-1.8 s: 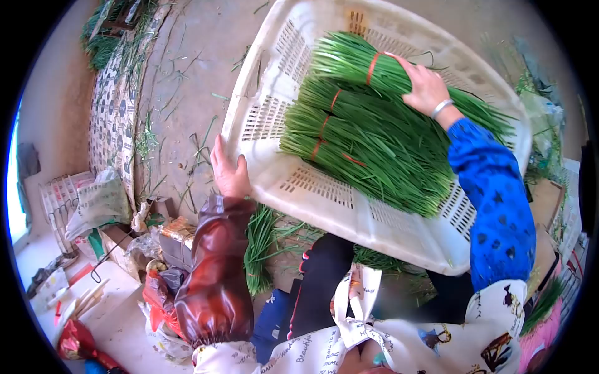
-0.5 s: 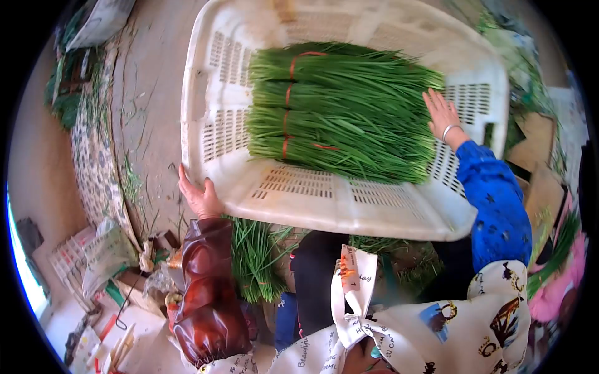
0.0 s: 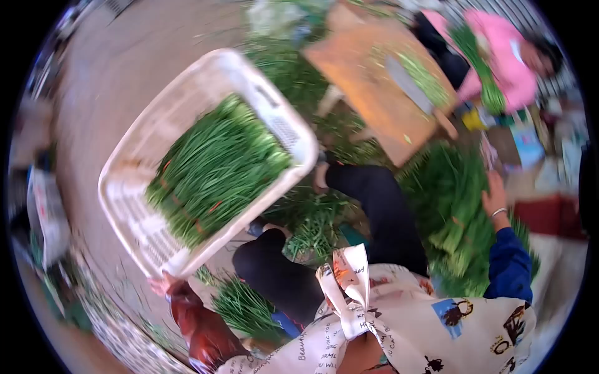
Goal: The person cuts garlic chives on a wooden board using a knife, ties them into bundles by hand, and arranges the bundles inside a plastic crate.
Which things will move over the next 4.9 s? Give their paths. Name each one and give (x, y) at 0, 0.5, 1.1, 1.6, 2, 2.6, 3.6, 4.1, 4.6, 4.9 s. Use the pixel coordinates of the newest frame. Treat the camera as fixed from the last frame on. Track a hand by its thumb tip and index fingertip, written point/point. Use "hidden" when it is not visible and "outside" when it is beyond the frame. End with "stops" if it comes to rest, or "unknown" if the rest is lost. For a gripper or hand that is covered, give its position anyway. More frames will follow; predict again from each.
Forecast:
white plastic crate: (208, 164) (189, 166) (186, 157) stops
tied bundle of garlic chives: hidden (439, 199) (439, 199) (440, 200) (447, 179) (331, 107) (309, 99) (308, 95) (318, 93) (323, 91)
wooden-handled knife: (418, 95) (418, 95) (418, 95) (418, 95) (418, 95) (418, 95) (441, 102) (427, 104) (413, 101) (396, 89)
left hand: (172, 276)/(154, 274) (160, 238)/(139, 239) (195, 191)/(167, 168) (219, 200)/(207, 175) (440, 247)/(435, 222) (371, 104)/(371, 96) (382, 113)/(382, 74) (381, 106)/(379, 81) (381, 104)/(381, 82) (382, 101)/(383, 85)
right hand: (485, 195)/(489, 175) (483, 267)/(491, 259) (450, 229)/(456, 224) (447, 218)/(453, 211) (478, 231)/(472, 203) (433, 133)/(440, 119) (437, 142)/(441, 137) (427, 143)/(432, 137) (423, 140)/(424, 133) (406, 123)/(406, 112)

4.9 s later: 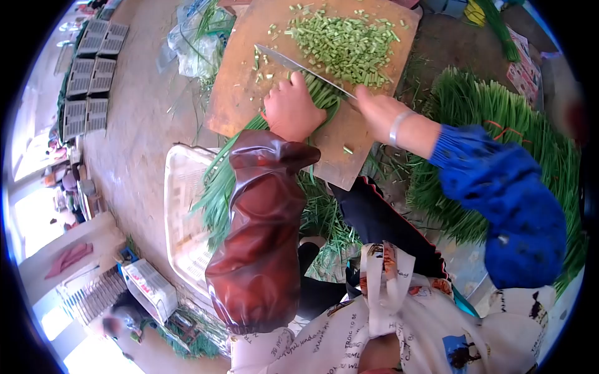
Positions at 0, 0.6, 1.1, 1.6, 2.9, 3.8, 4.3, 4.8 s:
tied bundle of garlic chives: (255, 133) (255, 133) (265, 140) (223, 330) (226, 341) (241, 344) (228, 309) (227, 324)
wooden-handled knife: (320, 79) (329, 86) (338, 68) (345, 80) stops
left hand: (315, 109)/(299, 89) (317, 110)/(294, 85) (291, 140)/(245, 117) (248, 342)/(204, 301) outside/(234, 361) (249, 348)/(249, 328) (248, 320)/(248, 303) (259, 337)/(252, 319)
right hand: (368, 116)/(363, 96) (367, 128)/(367, 110) (370, 104)/(376, 82) (229, 295)/(214, 273) (218, 338)/(228, 339) (260, 333)/(257, 330) (256, 302)/(253, 299) (236, 336)/(233, 329)

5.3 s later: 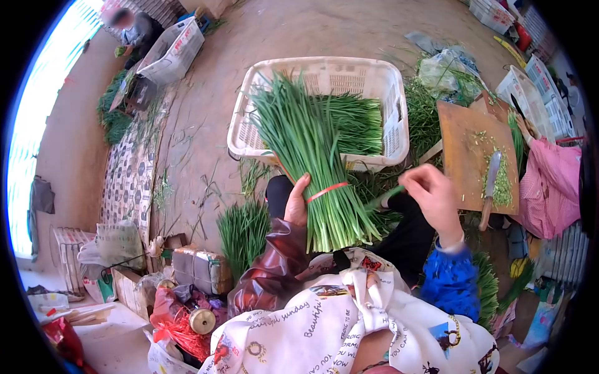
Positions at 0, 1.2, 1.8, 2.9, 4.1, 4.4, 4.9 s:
tied bundle of garlic chives: (311, 164) (321, 156) (296, 148) (342, 130) (321, 127) (312, 155) (299, 176)
left hand: (308, 177)/(324, 171) (302, 177)/(325, 173) (306, 171)/(310, 159) (354, 183)/(339, 164) (296, 140)/(310, 138) (283, 184)/(287, 171) (283, 186)/(286, 183)
right hand: (409, 184)/(408, 175) (363, 196)/(364, 178) (397, 209)/(401, 184) (375, 211)/(376, 217) (333, 183)/(319, 163) (376, 156)/(368, 147) (333, 209)/(324, 192)

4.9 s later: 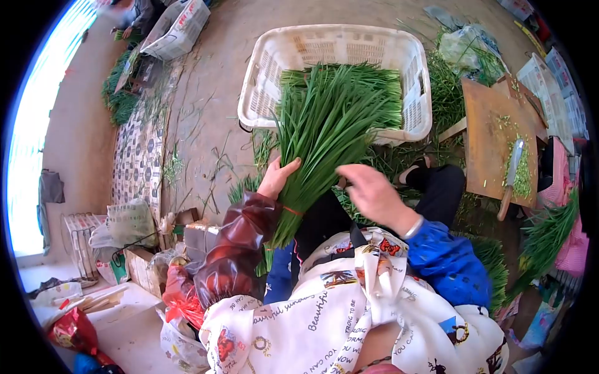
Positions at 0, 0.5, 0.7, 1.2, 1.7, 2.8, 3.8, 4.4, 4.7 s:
tied bundle of garlic chives: (316, 150) (317, 146) (313, 148) (323, 148) (319, 147) (320, 150) (329, 142) (339, 145) (342, 142)
left hand: (299, 160)/(302, 157) (289, 168)/(294, 162) (287, 169)/(292, 162) (302, 173)/(288, 151) (298, 168)/(291, 155) (302, 173)/(289, 153) (309, 176)/(292, 155) (317, 179)/(293, 151) (319, 178)/(295, 151)
right hand: (354, 188)/(344, 169) (315, 197)/(308, 161) (343, 157)/(349, 118) (321, 188)/(313, 170) (313, 202)/(314, 175) (330, 167)/(333, 158) (325, 165)/(323, 164) (319, 186)/(316, 179) (318, 191)/(320, 186)

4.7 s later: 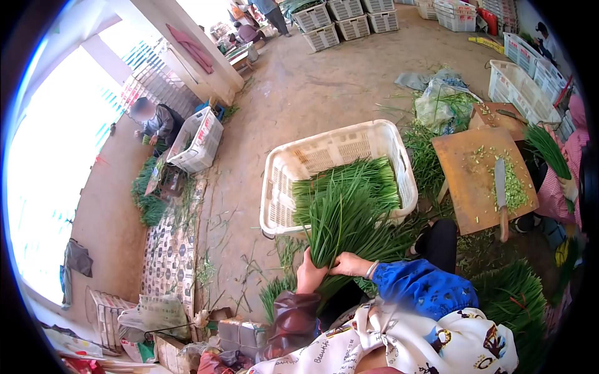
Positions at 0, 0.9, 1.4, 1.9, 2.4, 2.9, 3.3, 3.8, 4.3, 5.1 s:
tied bundle of garlic chives: (342, 234) (317, 247) (326, 239) (318, 245) (333, 234) (364, 262) (360, 249) (336, 242) (330, 236) (331, 237)
left hand: (328, 265)/(308, 247) (304, 265)/(300, 254) (307, 262)/(309, 253) (304, 261)/(306, 253) (322, 261)/(313, 252) (322, 294)/(318, 278) (323, 271)/(337, 275) (304, 260)/(314, 260) (302, 258)/(311, 260) (309, 253)/(316, 260)
right hand: (330, 275)/(332, 271) (431, 185)/(426, 186) (325, 276)/(317, 258) (346, 235)/(348, 221) (358, 274)/(351, 282) (361, 285)/(352, 290) (357, 303)/(356, 305) (373, 302)/(372, 299) (373, 300)/(372, 300) (370, 293)/(369, 291)

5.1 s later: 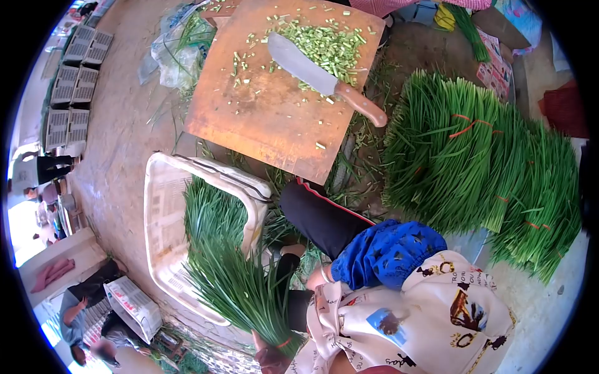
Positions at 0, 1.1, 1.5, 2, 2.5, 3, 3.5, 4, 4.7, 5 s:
tied bundle of garlic chives: (245, 295) (246, 296) (249, 308) (250, 319) (254, 319) (252, 320) (250, 321) (257, 317) (255, 314) (251, 316)
left hand: (252, 327)/(262, 317) (256, 330)/(265, 320) (265, 337)/(262, 329) (265, 340)/(259, 333) (264, 338)/(260, 329) (263, 341)/(260, 332) (264, 341)/(261, 333) (268, 339)/(262, 332) (265, 336)/(258, 330) (263, 338)/(261, 330)
right hand: (318, 292)/(316, 287) (314, 305)/(317, 300) (332, 313)/(338, 306) (268, 317)/(261, 308) (269, 322)/(270, 315) (296, 317)/(284, 314) (283, 338)/(267, 337) (222, 329)/(221, 321) (218, 322)/(228, 320) (242, 340)/(251, 339)

